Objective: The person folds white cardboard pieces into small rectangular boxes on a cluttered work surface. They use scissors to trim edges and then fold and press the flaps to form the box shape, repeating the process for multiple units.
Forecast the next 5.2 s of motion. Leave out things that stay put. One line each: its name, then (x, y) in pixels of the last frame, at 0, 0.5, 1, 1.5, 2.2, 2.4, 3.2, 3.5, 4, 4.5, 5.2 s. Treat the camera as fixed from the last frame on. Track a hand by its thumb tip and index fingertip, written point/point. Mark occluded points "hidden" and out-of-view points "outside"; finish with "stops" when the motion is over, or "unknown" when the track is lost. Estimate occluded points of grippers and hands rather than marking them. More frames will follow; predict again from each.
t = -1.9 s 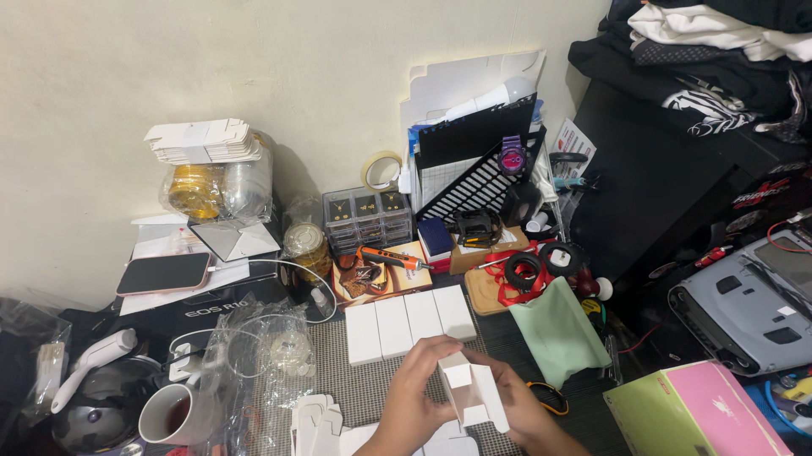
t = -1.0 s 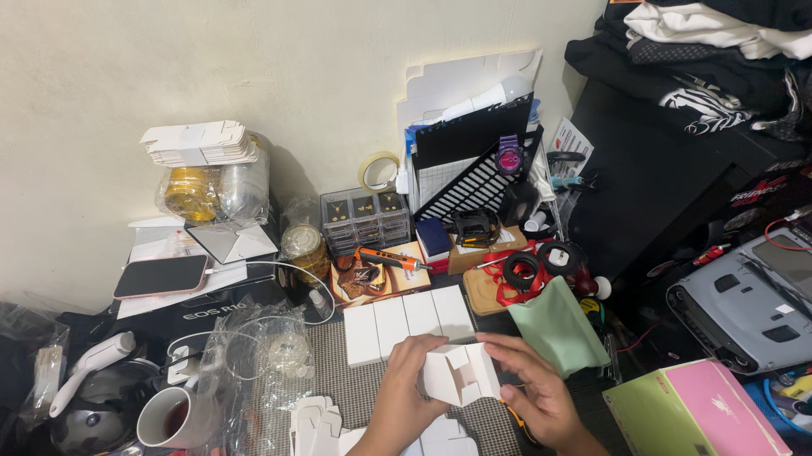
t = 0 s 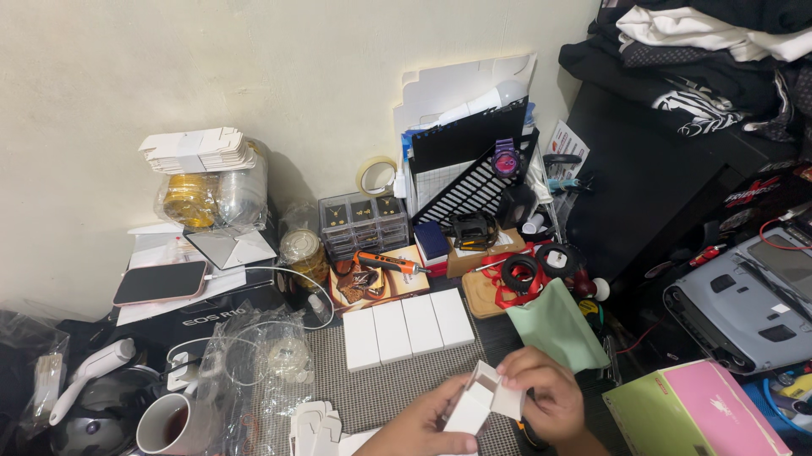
small white cardboard box: (475, 404) (472, 407) (468, 414) (458, 390) (456, 388) (456, 386) (453, 383) (452, 379) (448, 362) (437, 367) (445, 297)
left hand: (477, 446)/(484, 377) (473, 455)/(481, 377) outside/(475, 386) (472, 423)/(448, 359) (468, 419)/(446, 364) (468, 417)/(447, 360) (457, 408)/(441, 344) (461, 406)/(441, 346) (445, 397)/(403, 324) (421, 366)/(413, 338) (452, 333)/(434, 302)
right hand: (501, 393)/(510, 381) (510, 394)/(510, 371) (499, 418)/(483, 404) (494, 423)/(483, 372) (489, 413)/(481, 370) (487, 413)/(483, 361) (478, 408)/(477, 344) (480, 406)/(480, 329) (469, 400)/(476, 345) (444, 410)/(451, 374) (450, 327)/(454, 291)

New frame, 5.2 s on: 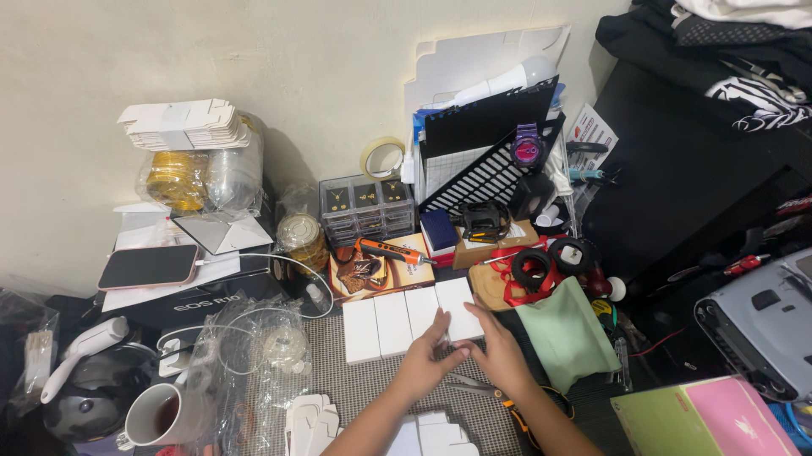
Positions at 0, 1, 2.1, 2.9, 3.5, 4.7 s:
small white cardboard box: (458, 309) (465, 335) stops
white folding cardboard carton: (435, 438) (435, 438) outside (488, 442) (431, 397) (465, 430)
left hand: (466, 351)/(445, 313) outside/(439, 406) outside/(434, 438) outside/(426, 417) (430, 419)/(438, 402) outside/(465, 432)
right hand: (463, 343)/(469, 303) outside/(463, 423) outside/(454, 452) (523, 409)/(520, 406) (481, 430)/(484, 409) (486, 447)/(494, 431)

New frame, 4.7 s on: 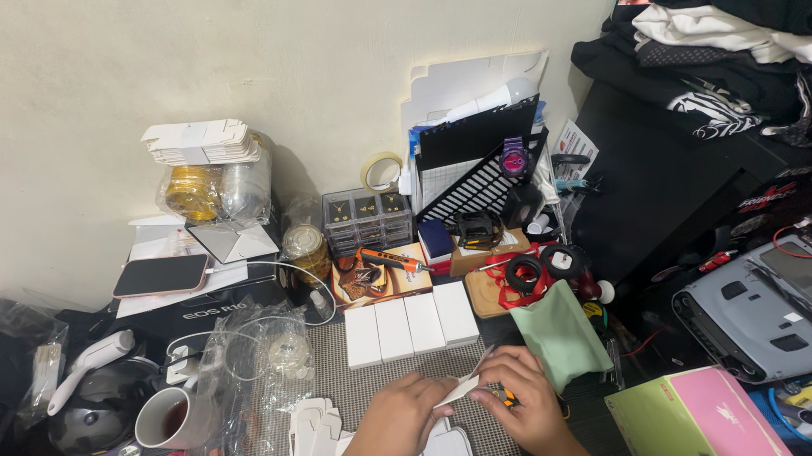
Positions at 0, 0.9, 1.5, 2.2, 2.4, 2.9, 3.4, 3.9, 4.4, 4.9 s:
white folding cardboard carton: (455, 393) (457, 411) (462, 413) (464, 416) (464, 416) (462, 415) (455, 397) (455, 382) (454, 402) (461, 381)
left hand: (453, 415)/(453, 384) outside/(470, 383) (454, 454)/(459, 381) (451, 451)/(462, 384) (453, 449)/(462, 385) (460, 455)/(466, 379) (444, 426)/(470, 387) (449, 398)/(456, 390) (445, 391)/(445, 382) (450, 397)/(447, 385)
right hand: (472, 396)/(478, 382) (482, 424)/(486, 415) (496, 409)/(488, 408) (493, 418)/(486, 408) (494, 418)/(488, 404) (484, 419)/(490, 402) (475, 401)/(485, 369) (475, 379)/(475, 346) (471, 391)/(466, 382) (471, 390)/(464, 374)

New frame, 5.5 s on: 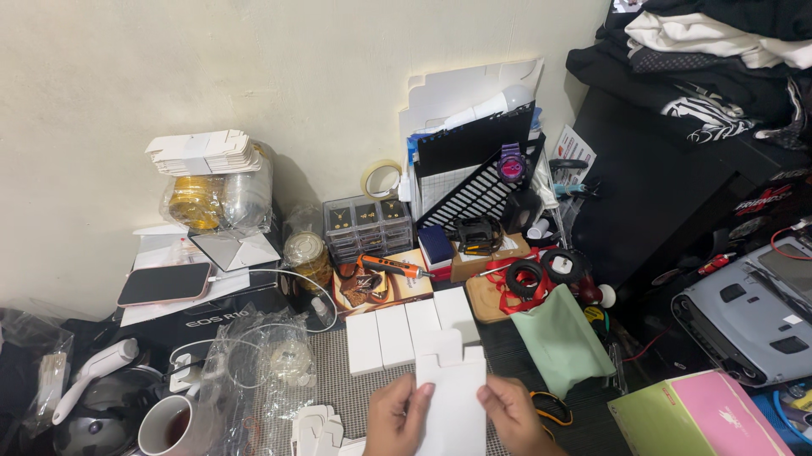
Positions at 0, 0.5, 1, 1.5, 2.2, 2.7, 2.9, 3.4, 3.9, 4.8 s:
white folding cardboard carton: (452, 399) (450, 400) (458, 386) (454, 385) (457, 398) (453, 400) (458, 393) (456, 376) (453, 380) (451, 380)
left hand: (427, 386)/(416, 405) (439, 389)/(442, 377) (447, 401)/(446, 403) (441, 395)/(443, 399) (451, 404)/(455, 389) (440, 391)/(444, 374) (440, 392)/(436, 395) (459, 407)/(439, 350) (476, 430)/(450, 360) (467, 421)/(441, 358)
right hand: (477, 387)/(461, 387) (473, 393)/(463, 406) (474, 398)/(461, 405) (470, 408)/(465, 412) (474, 403)/(460, 411) (468, 404)/(459, 409) (476, 392)/(463, 391) (468, 413)/(468, 377) (469, 402)/(493, 378) (471, 406)/(470, 399)

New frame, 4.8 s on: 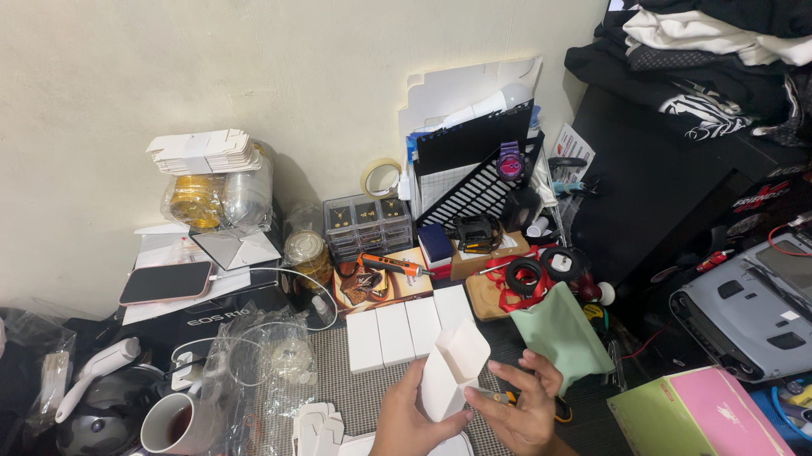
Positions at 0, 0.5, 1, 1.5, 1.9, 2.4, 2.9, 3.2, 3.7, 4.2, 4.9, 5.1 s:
white folding cardboard carton: (450, 377) (458, 384) (460, 384) (468, 369) (453, 392) (447, 387) (450, 387) (454, 389) (457, 390) (457, 396) (450, 399) (446, 394)
left hand: (467, 418)/(441, 356) (466, 417)/(438, 354) (449, 410)/(431, 355) (455, 409)/(452, 360) (475, 435)/(456, 360) (470, 425)/(452, 363) (470, 423)/(443, 357) (470, 429)/(445, 360) (467, 421)/(442, 359) (471, 437)/(452, 374) (468, 440)/(461, 377) (463, 433)/(456, 371)
right hand: (471, 404)/(469, 397) (476, 401)/(478, 386) (481, 403)/(477, 380) (486, 378)/(485, 374) (475, 396)/(476, 395) (472, 400)/(469, 390) (481, 398)/(481, 385) (484, 391)/(488, 381) (478, 404)/(484, 406) (482, 411)/(483, 374) (486, 399)/(464, 384) (475, 403)/(455, 386)

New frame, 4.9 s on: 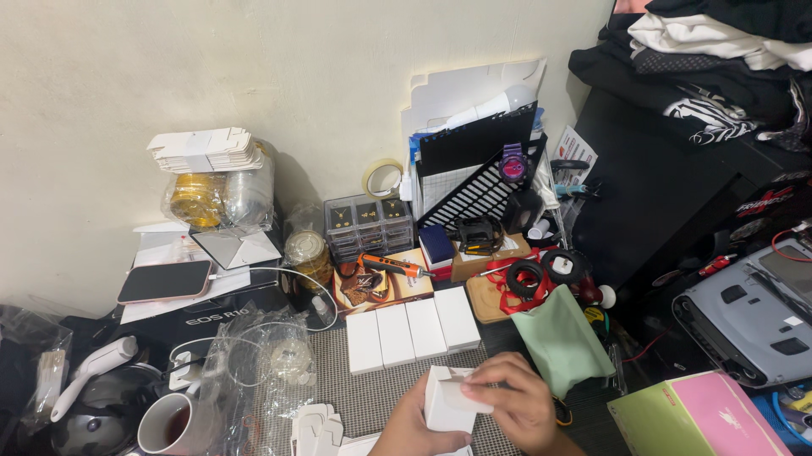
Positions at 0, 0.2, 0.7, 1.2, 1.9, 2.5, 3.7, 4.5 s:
left hand: (468, 441)/(461, 378) (463, 434)/(456, 372) (457, 423)/(450, 378) (455, 424)/(449, 374) (468, 428)/(460, 370) (453, 390)/(450, 367) (471, 438)/(451, 351) (447, 426)/(455, 371)
right hand: (486, 400)/(465, 386) (475, 405)/(456, 388) (465, 394)/(469, 384) (462, 400)/(474, 391) (486, 366)/(490, 351) (465, 389)/(471, 361) (483, 392)/(482, 382) (482, 406)/(477, 388)

